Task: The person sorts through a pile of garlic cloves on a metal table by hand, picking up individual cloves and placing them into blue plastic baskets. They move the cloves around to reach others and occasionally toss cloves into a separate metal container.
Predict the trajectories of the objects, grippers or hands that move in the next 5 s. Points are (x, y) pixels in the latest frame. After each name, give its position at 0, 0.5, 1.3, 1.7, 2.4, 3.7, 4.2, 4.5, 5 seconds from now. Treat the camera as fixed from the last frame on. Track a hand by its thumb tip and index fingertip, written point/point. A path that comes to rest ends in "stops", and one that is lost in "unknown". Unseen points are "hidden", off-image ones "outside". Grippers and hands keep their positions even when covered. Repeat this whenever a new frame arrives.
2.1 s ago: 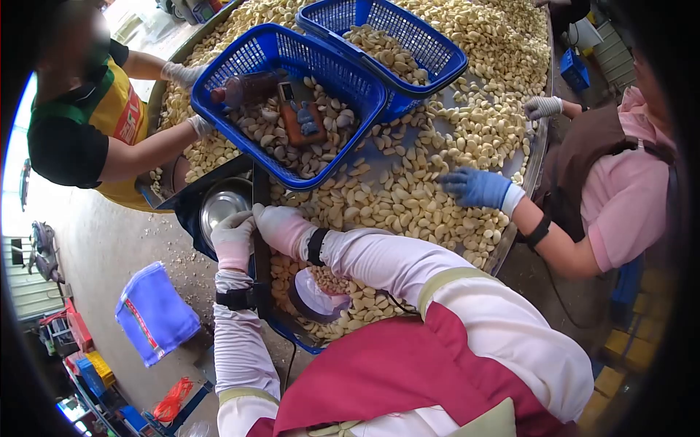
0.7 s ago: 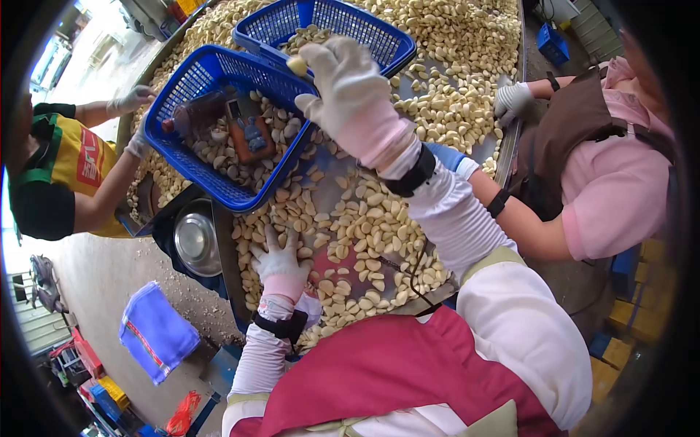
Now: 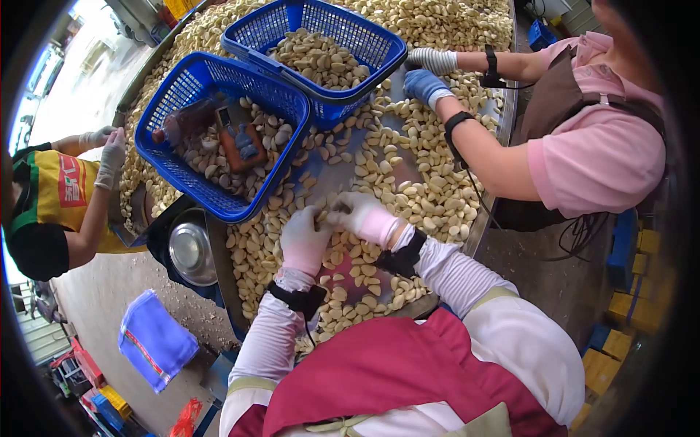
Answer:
left hand: (325, 223)/(318, 210) (316, 249)/(307, 219) (373, 268)/(384, 244) (340, 263)/(345, 235) (298, 297)/(304, 294) (273, 239)/(255, 218) (274, 242)/(260, 221) (277, 234)/(260, 217) (304, 250)/(293, 222)
right hand: (333, 218)/(333, 211) (341, 190)/(334, 184) (373, 176)/(368, 168) (395, 162)/(392, 123) (382, 294)/(342, 279) (291, 224)/(287, 211) (304, 54)/(310, 20) (323, 161)/(344, 129) (376, 181)/(372, 172)

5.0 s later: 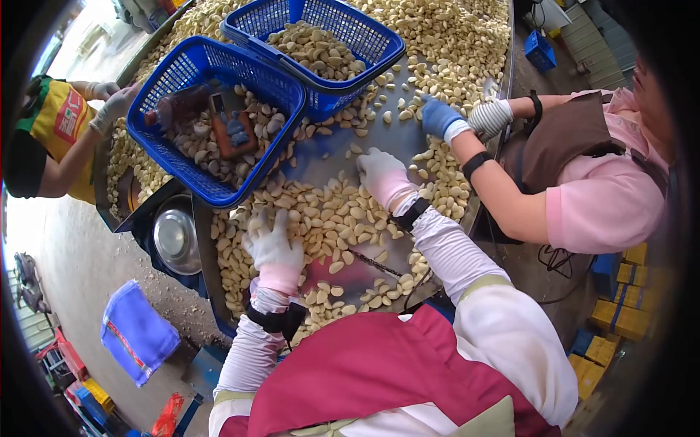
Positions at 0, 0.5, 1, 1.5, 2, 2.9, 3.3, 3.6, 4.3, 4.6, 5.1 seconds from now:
left hand: (290, 240)/(281, 211) (306, 239)/(298, 220) (288, 236)/(287, 226) (286, 239)/(292, 242) (270, 246)/(267, 236) (290, 238)/(277, 218) (338, 269)/(337, 240) (341, 264)/(339, 235) (337, 265)/(338, 237) (351, 263)/(351, 233) (310, 248)/(301, 213)
right hand: (366, 175)/(363, 166) (325, 191)/(322, 179) (305, 243)/(302, 231) (300, 248)/(311, 261) (315, 206)/(314, 199) (262, 299)/(248, 297) (448, 179)/(443, 177) (450, 218)/(449, 209) (417, 199)/(406, 193) (397, 228)/(389, 220) (357, 138)/(361, 131)

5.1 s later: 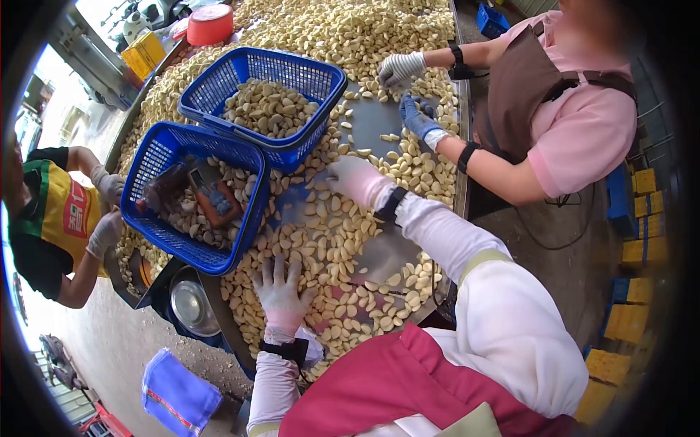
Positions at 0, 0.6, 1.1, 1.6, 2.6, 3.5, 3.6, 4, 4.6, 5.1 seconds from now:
left hand: (312, 289)/(295, 261) (312, 289)/(294, 263) (312, 287)/(294, 261) (312, 287)/(294, 258) (294, 333)/(288, 323) (288, 342)/(290, 337) (286, 341)/(293, 337) (288, 367)/(280, 360) (281, 363)/(277, 355) (287, 363)/(277, 355)
right hand: (326, 179)/(329, 170) (354, 199)/(347, 196) (337, 196)/(330, 189) (297, 187)/(299, 183) (361, 295)/(313, 281) (352, 264)/(322, 250) (374, 158)/(359, 145) (271, 191)/(258, 176) (332, 249)/(302, 234) (418, 267)/(401, 207)

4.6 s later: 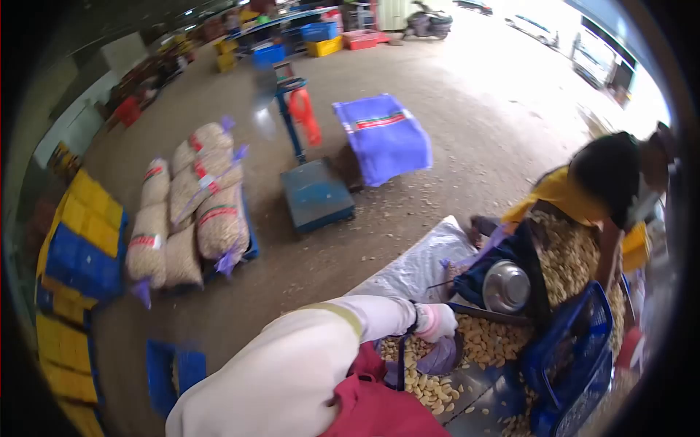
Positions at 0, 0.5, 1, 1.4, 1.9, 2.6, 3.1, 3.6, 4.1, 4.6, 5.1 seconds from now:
peeled garlic clove: hidden hidden hidden hidden hidden hidden hidden hidden (460, 398) (594, 412) hidden
left hand: (436, 337)/(440, 335) (434, 343)/(441, 337) (441, 342)/(445, 338) (443, 343)/(445, 342) (441, 341)/(443, 340) (448, 410)/(449, 403) (448, 367)/(444, 362) (435, 383)/(443, 377) (424, 391)/(423, 387) (408, 388)/(408, 385) (467, 408)/(472, 407)
right hand: (466, 411)/(487, 393) outside outside outside outside outside/(461, 432) outside (436, 390)/(438, 387) (450, 408)/(454, 404) (583, 418)/(589, 419) (463, 413)/(461, 402)

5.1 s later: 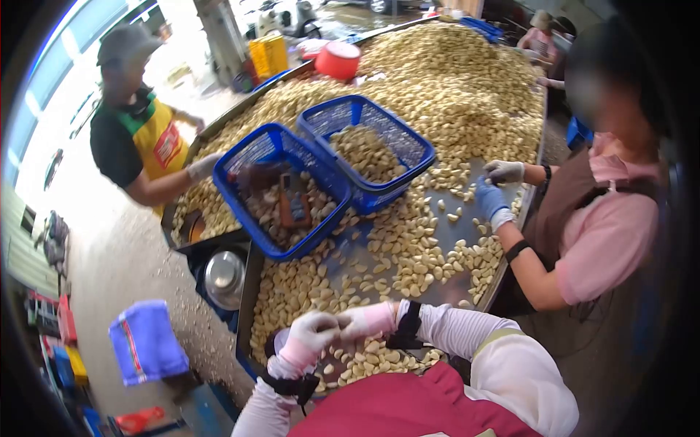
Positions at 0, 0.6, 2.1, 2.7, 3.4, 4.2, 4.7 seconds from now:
left hand: (336, 335)/(335, 328) (246, 276)/(246, 270) (289, 343)/(284, 338) (346, 305)/(343, 293) (309, 299)/(297, 281) (308, 298)/(295, 281) (343, 332)/(339, 329)
right hand: (340, 342)/(330, 341) (251, 275)/(253, 274) (319, 332)/(294, 315) (363, 302)/(360, 285) (348, 262)/(346, 252) (361, 305)/(357, 301) (367, 306)/(369, 303)

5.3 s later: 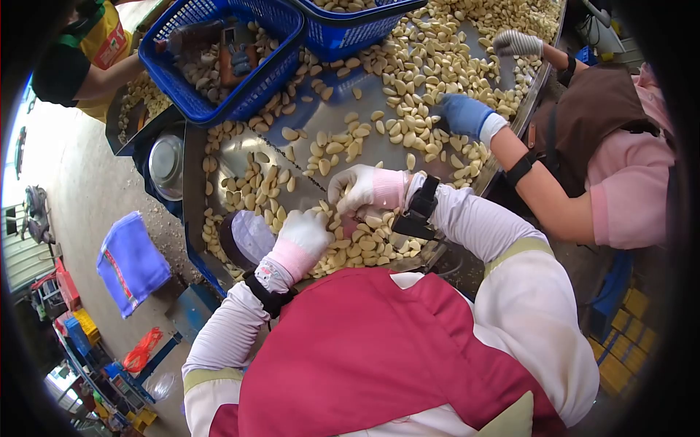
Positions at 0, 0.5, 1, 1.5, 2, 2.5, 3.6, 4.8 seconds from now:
peeled garlic clove: hidden hidden hidden (331, 172) (352, 195) hidden hidden hidden
left hand: (321, 246)/(322, 242) (321, 242)/(320, 237) (334, 244)/(336, 239) (325, 166)/(320, 157) (351, 225)/(356, 204) (266, 155)/(275, 156) (183, 143)/(186, 137) (249, 174)/(235, 153)
right hand: (336, 212)/(336, 206) (355, 222)/(351, 214) (354, 192)/(350, 196) (339, 175)/(339, 185) (373, 219)/(374, 213) (277, 24)/(276, 4) (189, 133)/(189, 137) (337, 156)/(335, 146)

